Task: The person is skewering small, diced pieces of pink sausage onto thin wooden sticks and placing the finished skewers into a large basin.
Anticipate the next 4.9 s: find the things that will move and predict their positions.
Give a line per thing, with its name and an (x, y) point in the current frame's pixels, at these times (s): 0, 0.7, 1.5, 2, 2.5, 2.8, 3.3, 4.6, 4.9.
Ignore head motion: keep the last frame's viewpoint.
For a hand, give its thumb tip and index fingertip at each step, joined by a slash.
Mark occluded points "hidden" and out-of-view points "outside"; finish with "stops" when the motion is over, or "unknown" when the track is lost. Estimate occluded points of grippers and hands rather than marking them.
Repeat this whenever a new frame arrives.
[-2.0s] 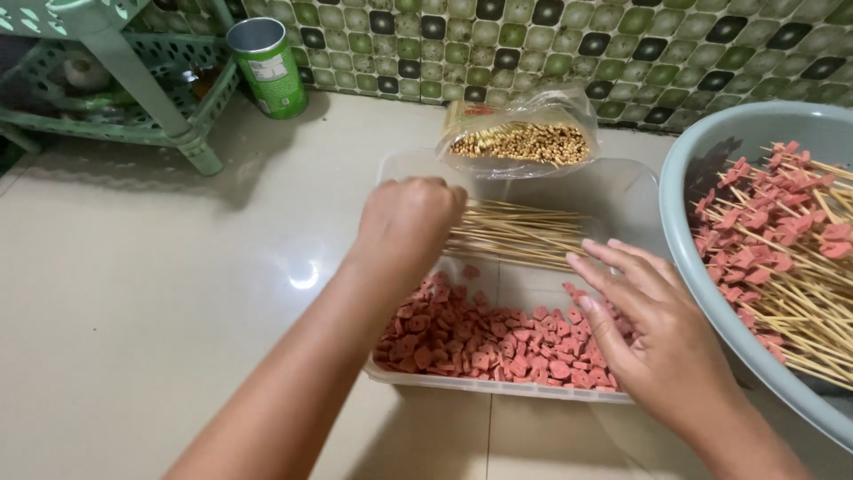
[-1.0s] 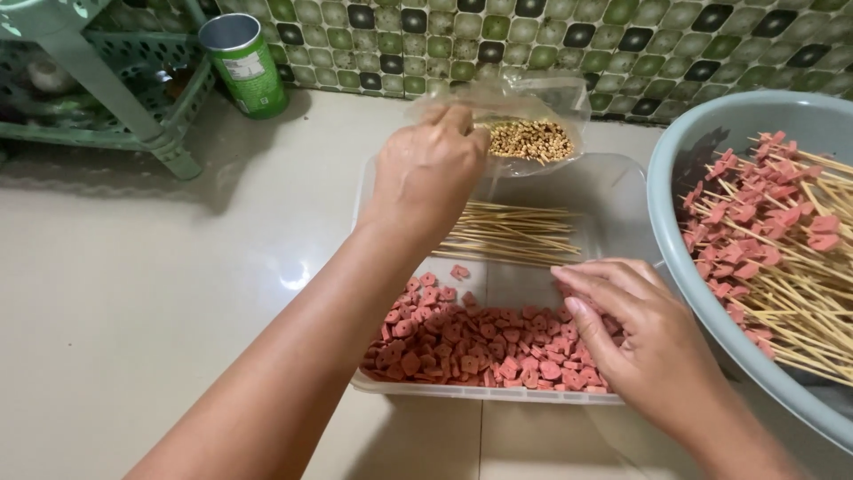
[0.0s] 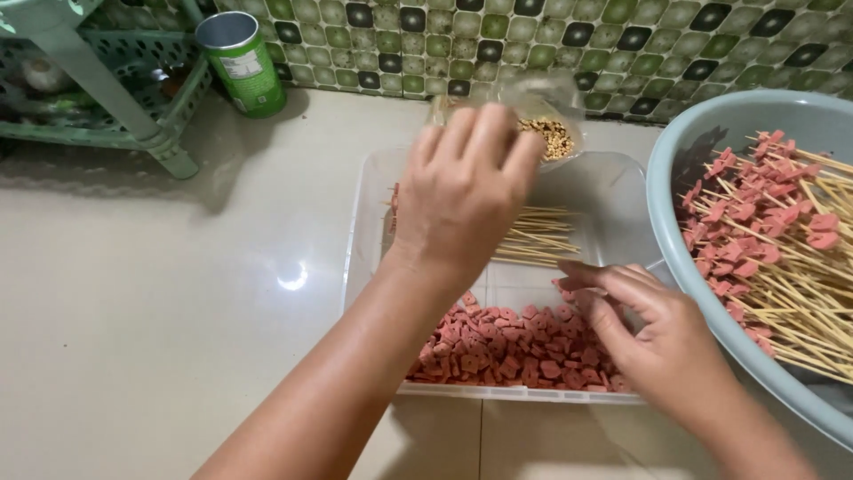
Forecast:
thin wooden skewer: hidden (522, 200) (519, 224) (518, 222) (516, 221) (517, 218) (523, 216) (500, 237) (499, 239)
left hand: (506, 120)/(512, 133) (640, 343)/(643, 316) (504, 335)/(513, 336) (494, 317)/(518, 313) (487, 316)/(515, 311) (515, 307)/(523, 301) (511, 315)/(534, 301) (430, 200)/(416, 180) (432, 208)/(416, 182)
right hand: (597, 309)/(564, 275) (589, 259)/(562, 232) (612, 301)/(572, 253) (611, 300)/(572, 255) (610, 302)/(572, 255) (614, 301)/(574, 254) (614, 300)/(576, 249) (599, 314)/(562, 268) (601, 313)/(561, 270)

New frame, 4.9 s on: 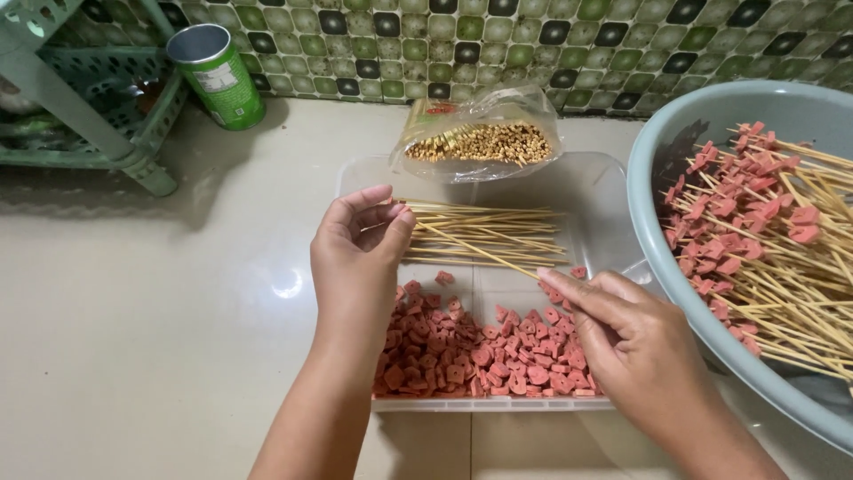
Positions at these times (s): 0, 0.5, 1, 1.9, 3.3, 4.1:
left hand: (408, 220)/(390, 194) (422, 231)/(415, 196) (440, 243)/(440, 247) (460, 234)/(447, 219) (422, 149)/(436, 149) (445, 135)/(439, 144)
right hand: (583, 319)/(542, 277) (582, 318)/(542, 273) (575, 302)/(557, 260) (572, 309)/(555, 267) (567, 313)/(557, 282) (680, 314)/(688, 253)

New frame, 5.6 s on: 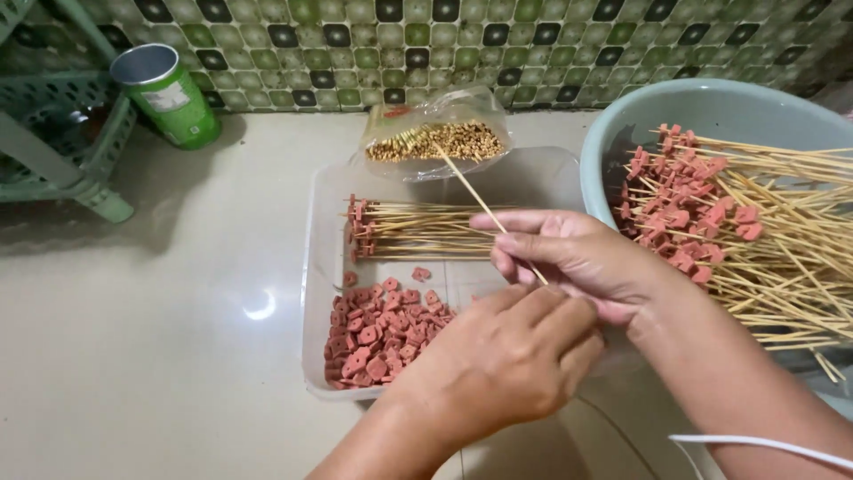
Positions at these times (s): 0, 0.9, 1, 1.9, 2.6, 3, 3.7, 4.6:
thin wooden skewer: (493, 217) (493, 250) (492, 251) (469, 262) (470, 254) (473, 259) (474, 266) hidden
left hand: (588, 338)/(585, 329) (451, 324)/(465, 322) (448, 321)/(465, 321) (400, 228)/(392, 206) (406, 230)/(399, 207) (415, 240)/(403, 215) (415, 268)/(430, 244) (416, 198)/(392, 217)
right hand: (506, 246)/(477, 223) (544, 295)/(522, 276) (544, 295)/(521, 278) (550, 311)/(506, 267) (547, 311)/(506, 262) (550, 312)/(506, 265) (545, 305)/(514, 262) (536, 301)/(518, 251)

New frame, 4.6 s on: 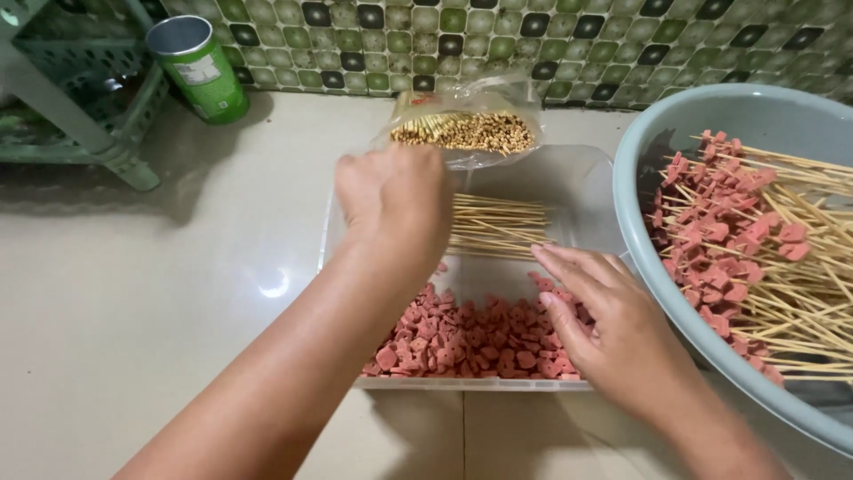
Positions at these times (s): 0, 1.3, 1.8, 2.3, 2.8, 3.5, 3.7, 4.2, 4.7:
thin wooden skewer: hidden hidden hidden hidden (483, 163) (505, 242) (500, 250) (504, 227) (490, 246)
left hand: (432, 188)/(406, 205) (471, 134)/(468, 136) (426, 120)/(391, 167) (450, 135)/(463, 131) (518, 199)/(524, 200) (503, 357)/(500, 320) (490, 353)/(504, 337) (498, 321)/(519, 305) (446, 230)/(445, 214)
right hand: (550, 302)/(534, 249) (554, 302)/(539, 274) (555, 302)/(538, 274) (553, 303)/(546, 276) (567, 277)/(543, 252) (566, 298)/(538, 268) (569, 299)/(537, 267) (567, 289)/(548, 245) (558, 310)/(524, 264)

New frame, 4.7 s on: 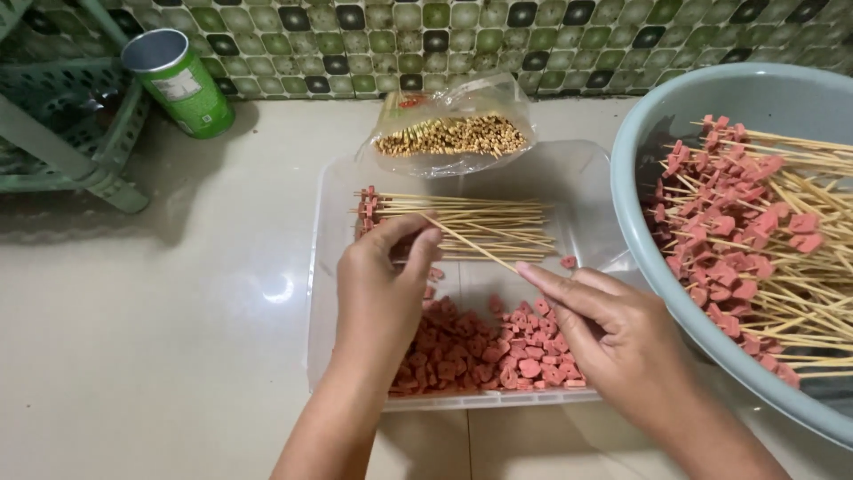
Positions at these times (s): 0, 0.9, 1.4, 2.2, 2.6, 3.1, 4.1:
left hand: (438, 239)/(436, 221) (439, 243)/(424, 218) (434, 230)/(412, 201) (386, 196)/(387, 197) (407, 167)/(405, 208) (443, 123)/(432, 132) (615, 333)/(613, 333)
right hand: (560, 317)/(521, 271) (563, 322)/(518, 273) (559, 319)/(517, 275) (550, 306)/(531, 264) (549, 306)/(530, 271) (548, 307)/(528, 277) (603, 267)/(559, 234)

